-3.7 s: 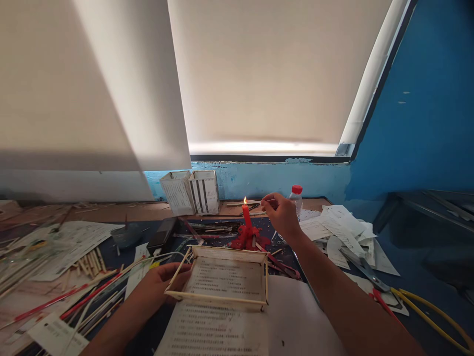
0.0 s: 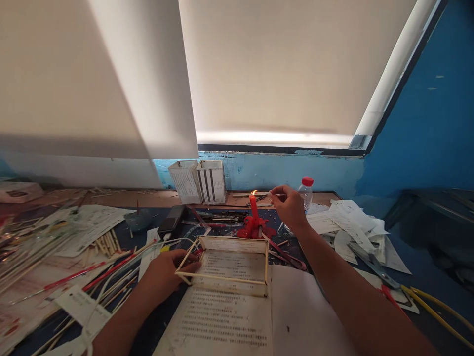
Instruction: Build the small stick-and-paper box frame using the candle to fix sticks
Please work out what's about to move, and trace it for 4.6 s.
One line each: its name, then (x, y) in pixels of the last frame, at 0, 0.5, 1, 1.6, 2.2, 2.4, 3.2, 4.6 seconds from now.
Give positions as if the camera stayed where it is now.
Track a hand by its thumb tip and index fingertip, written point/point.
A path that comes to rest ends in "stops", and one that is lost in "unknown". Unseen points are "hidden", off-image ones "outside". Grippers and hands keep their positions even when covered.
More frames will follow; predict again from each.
left hand: (205, 260)/(198, 264) (206, 265)/(201, 267) (200, 250)/(200, 229) (208, 275)/(208, 233) (206, 274)/(204, 231) (207, 272)/(206, 232) (213, 286)/(204, 241) (202, 268)/(202, 238)

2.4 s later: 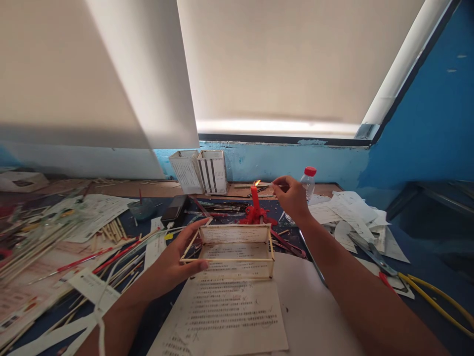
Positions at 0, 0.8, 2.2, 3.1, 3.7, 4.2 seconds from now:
stick box frame with attached printed paper: (233, 251) (233, 249) (227, 244) (226, 259) stops
thin pale glue stick: (267, 184) (268, 183) (265, 181) (267, 185) (268, 187) (251, 237)
left hand: (209, 257)/(208, 221) (216, 271)/(206, 229) (205, 254)/(205, 227) (194, 225)/(209, 249) (193, 232)/(202, 232) (195, 277)/(195, 238)
right hand: (273, 185)/(273, 185) (274, 185)/(273, 186) (271, 183)/(272, 184) (274, 181)/(274, 185) (270, 189)/(274, 190) (253, 234)/(252, 237)

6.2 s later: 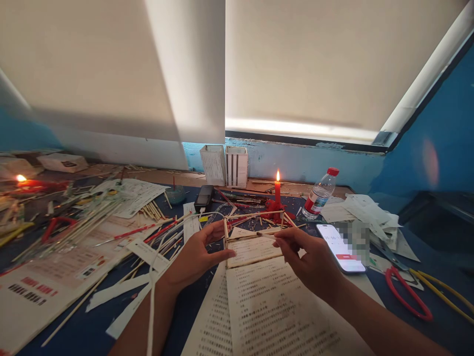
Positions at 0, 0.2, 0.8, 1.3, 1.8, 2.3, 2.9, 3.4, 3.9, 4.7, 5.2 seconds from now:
thin pale glue stick: (268, 236) (259, 241) (269, 237) (262, 240) (279, 239) (265, 239) (281, 237) (267, 239) (280, 240) (299, 232) (280, 239)
right hand: (279, 242)/(276, 243) (271, 249)/(267, 248) (282, 244)/(277, 244) (274, 250)/(267, 249) (291, 247)/(284, 246) (277, 252)/(268, 245) (291, 247)/(285, 243) (280, 255)/(269, 246) (291, 253)/(283, 244) (309, 243)/(302, 239) (294, 254)/(282, 243)

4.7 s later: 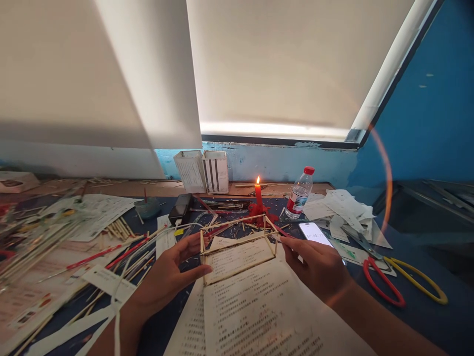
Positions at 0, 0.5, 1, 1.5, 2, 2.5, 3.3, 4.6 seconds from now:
thin pale glue stick: (277, 236) (257, 246) (243, 249) (266, 241) (262, 243) (281, 236) (282, 234) (272, 238)
right hand: (287, 248)/(279, 244) (272, 262)/(259, 251) (261, 266)/(244, 255) (278, 253)/(268, 245) (277, 257)/(266, 249) (292, 246)/(284, 243) (295, 246)/(284, 241) (287, 252)/(275, 245)

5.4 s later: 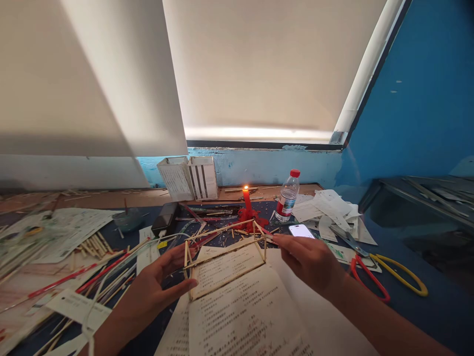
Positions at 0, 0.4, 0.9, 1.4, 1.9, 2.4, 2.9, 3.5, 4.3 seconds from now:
stick box frame with attached printed paper: (225, 260) (224, 258) (230, 255) (231, 261) (233, 267) stops
thin pale glue stick: (267, 235) (264, 216) hidden hidden hidden hidden hidden hidden hidden
left hand: (194, 275)/(192, 246) (195, 277)/(187, 246) (200, 287)/(189, 251) (195, 308)/(176, 250) (204, 315)/(184, 254) (205, 315)/(185, 256) (209, 317)/(188, 259) (208, 320)/(188, 261) (213, 320)/(214, 336)
right hand: (284, 248)/(273, 241) (271, 224)/(259, 220) (265, 227)/(259, 224) (268, 249)/(262, 227) (274, 258)/(266, 228) (282, 269)/(274, 244) (278, 265)/(273, 260) (274, 257)/(271, 259) (275, 256)/(273, 259)

